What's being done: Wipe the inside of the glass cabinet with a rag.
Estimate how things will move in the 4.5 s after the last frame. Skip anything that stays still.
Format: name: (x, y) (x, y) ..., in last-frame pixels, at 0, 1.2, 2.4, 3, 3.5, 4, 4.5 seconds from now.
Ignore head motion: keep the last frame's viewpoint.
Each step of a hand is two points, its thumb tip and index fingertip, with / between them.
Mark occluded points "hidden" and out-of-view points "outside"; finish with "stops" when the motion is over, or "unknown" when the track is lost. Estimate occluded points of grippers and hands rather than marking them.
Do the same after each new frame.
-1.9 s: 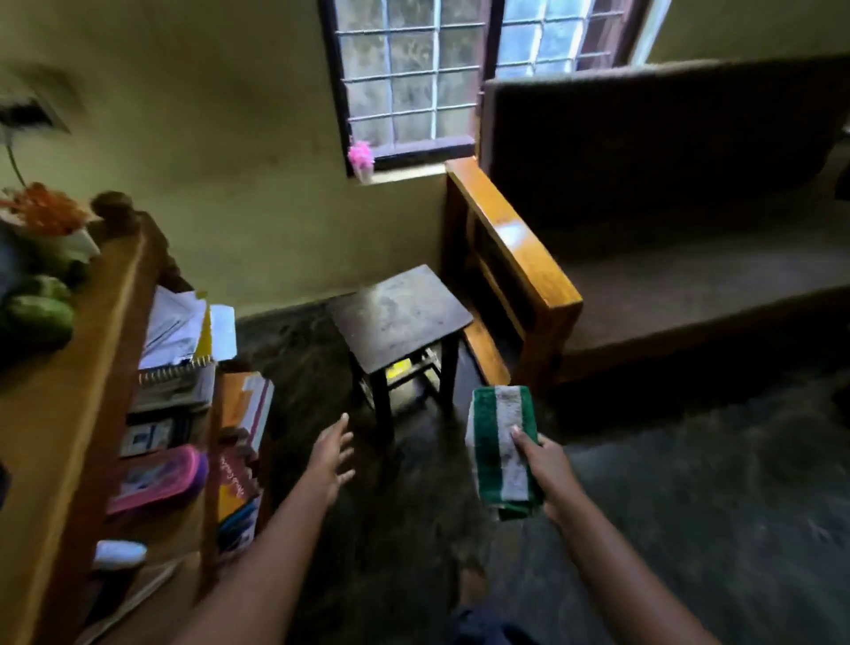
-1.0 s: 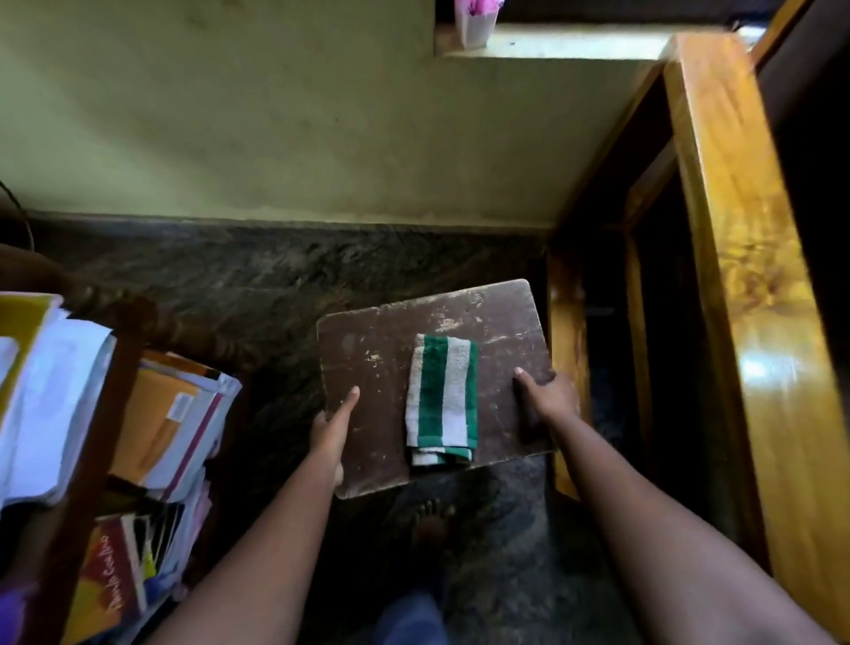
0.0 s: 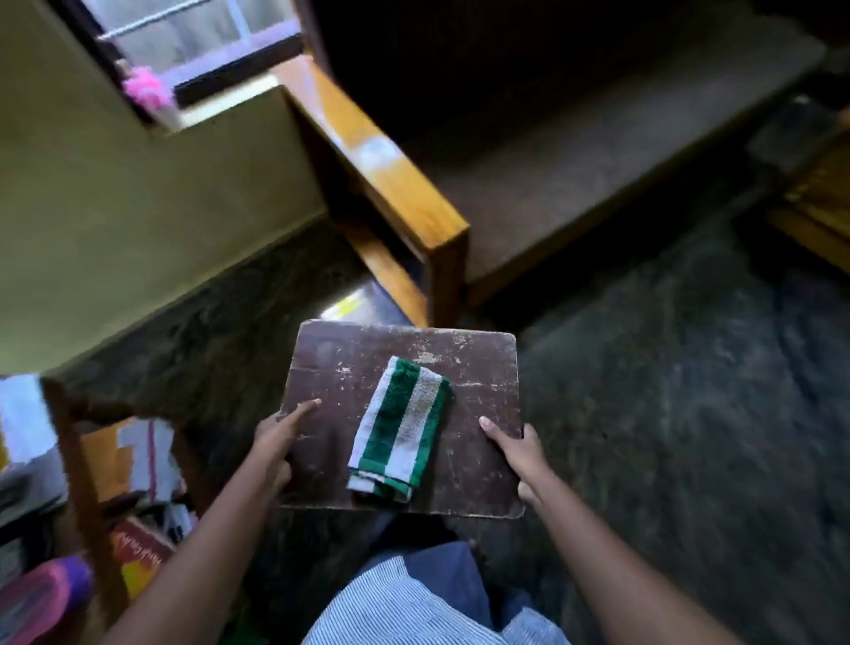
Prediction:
green and white striped rag: (398, 428) (398, 428) (398, 428) outside hidden hidden hidden
brown wooden stool: (402, 418) outside outside outside stops
left hand: (330, 401)/(326, 402) outside outside outside unknown
right hand: (487, 424)/(509, 429) outside outside outside unknown

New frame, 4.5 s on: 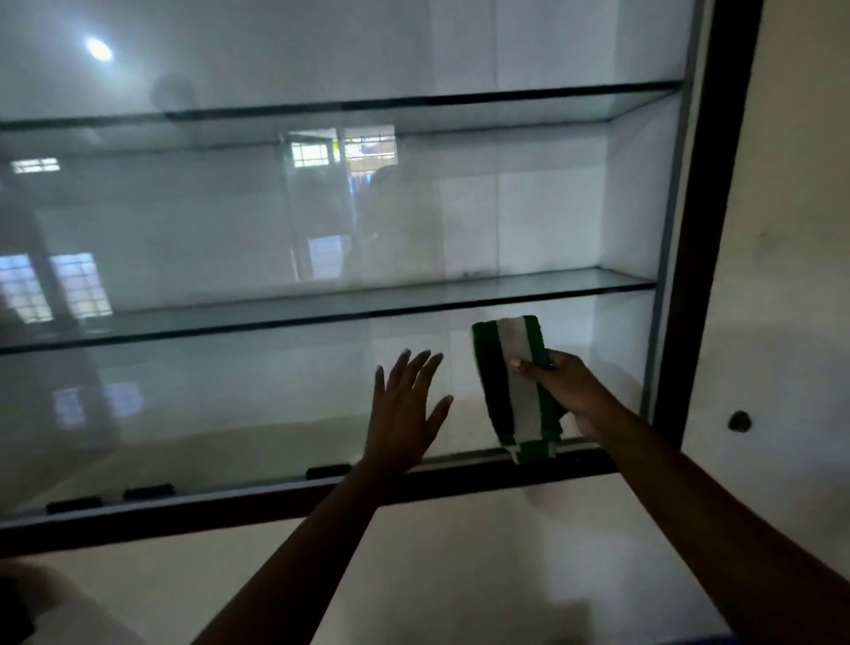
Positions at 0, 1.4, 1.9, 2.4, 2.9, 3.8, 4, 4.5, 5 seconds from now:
green and white striped rag: (517, 386) (504, 289) stops
sliding glass door pane: (252, 226) (252, 226) (267, 268) (215, 261) (234, 295) stops
left hand: (451, 395)/(436, 358) (378, 354)/(351, 322) (381, 357)/(352, 324) (383, 356)/(356, 327) (459, 379)/(449, 352) (548, 591)/(528, 548) (562, 472)/(527, 423) (486, 337)/(486, 269) (451, 308)/(465, 293)
right hand: (511, 358)/(512, 359) (402, 338)/(394, 322) (372, 342)/(364, 326) (377, 332)/(371, 328) (515, 303)/(509, 300) (614, 566)/(596, 532) (609, 428)/(595, 398) (551, 313)/(544, 266) (549, 299)/(531, 288)

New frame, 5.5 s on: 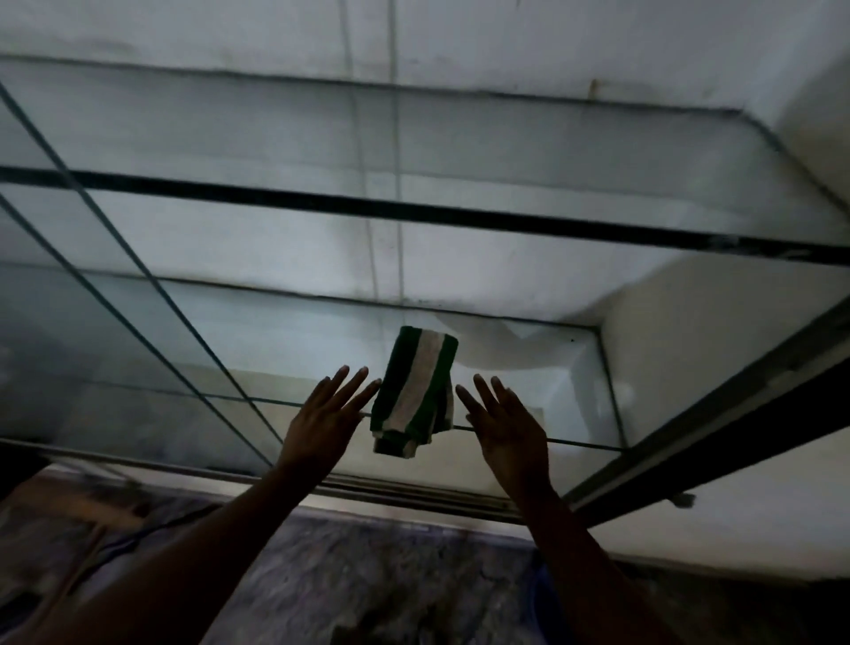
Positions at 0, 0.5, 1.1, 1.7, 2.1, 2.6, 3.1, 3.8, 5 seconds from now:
green and white striped rag: (414, 390) (414, 387) (367, 338) hidden hidden hidden hidden hidden hidden
left hand: (353, 423)/(372, 376) (359, 471)/(373, 386) (169, 319)/(216, 228) unknown
right hand: (475, 416)/(464, 383) (435, 357)/(466, 354) (350, 351)/(390, 339) unknown

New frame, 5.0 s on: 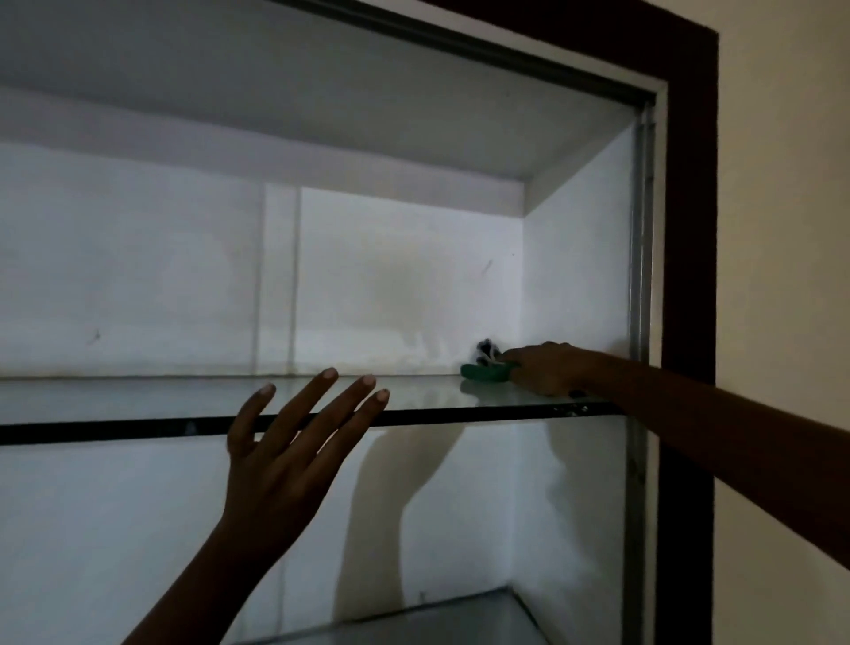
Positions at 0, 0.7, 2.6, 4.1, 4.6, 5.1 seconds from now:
green and white striped rag: (491, 364) (262, 376) outside outside (497, 609) (368, 642)
left hand: (331, 409)/(366, 377) (249, 477)/(240, 401) outside outside outside outside
right hand: (506, 375)/(500, 369) (282, 384)/(250, 369) outside outside (517, 638)/(491, 588) outside/(350, 635)

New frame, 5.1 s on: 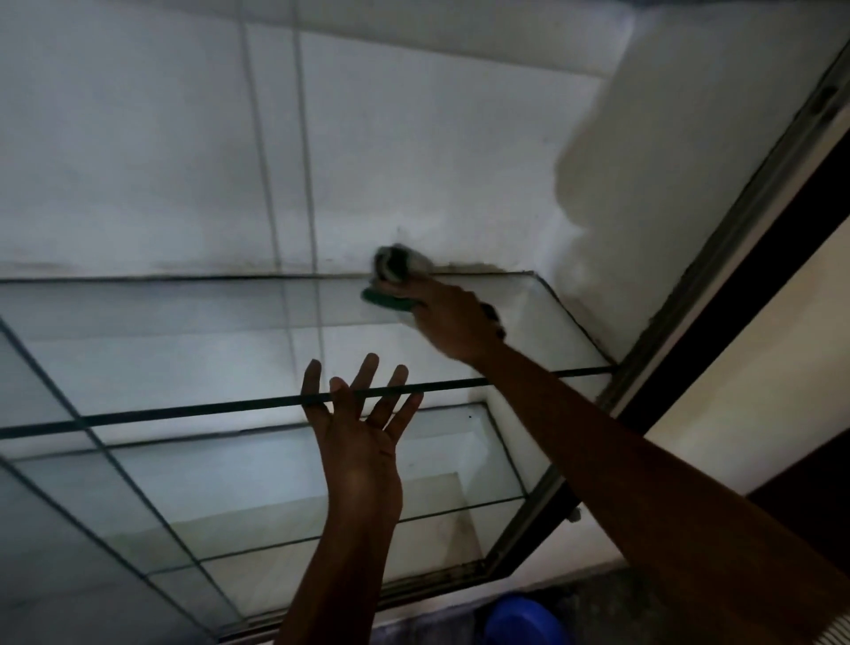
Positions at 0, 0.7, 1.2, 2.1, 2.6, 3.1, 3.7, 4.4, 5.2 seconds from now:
green and white striped rag: (402, 282) (396, 477) (293, 430) (24, 493) (47, 515) (144, 520) (257, 525) (314, 470) (469, 408)
left hand: (337, 376)/(327, 349) (250, 517)/(230, 486) (188, 481)/(13, 536) (161, 551)/(68, 575) (225, 557)/(245, 556) (214, 543)/(229, 523) (226, 545)/(235, 528) (278, 534)/(289, 524) (349, 521)/(357, 517)
right hand: (412, 302)/(384, 275) (424, 470)/(383, 446) (307, 426)/(281, 410) (65, 485)/(27, 471) (100, 504)/(48, 515) unknown

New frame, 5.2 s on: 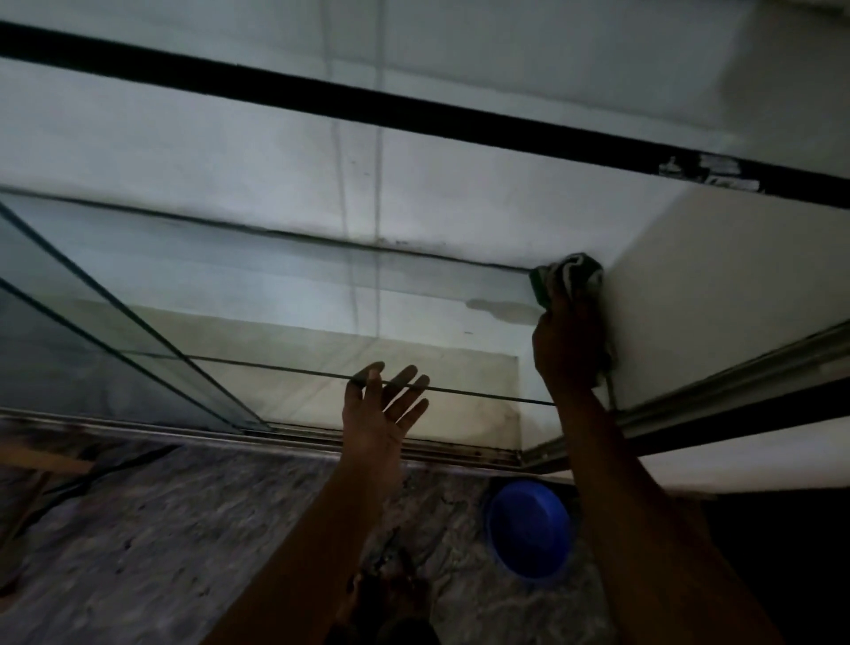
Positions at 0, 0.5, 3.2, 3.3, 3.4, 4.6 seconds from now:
green and white striped rag: (568, 282) (429, 364) hidden hidden hidden (363, 438)
left hand: (376, 370)/(387, 368) (378, 376)/(388, 371) outside outside outside (299, 484)/(277, 471)
right hand: (554, 319)/(557, 279) (457, 398)/(423, 365) unknown

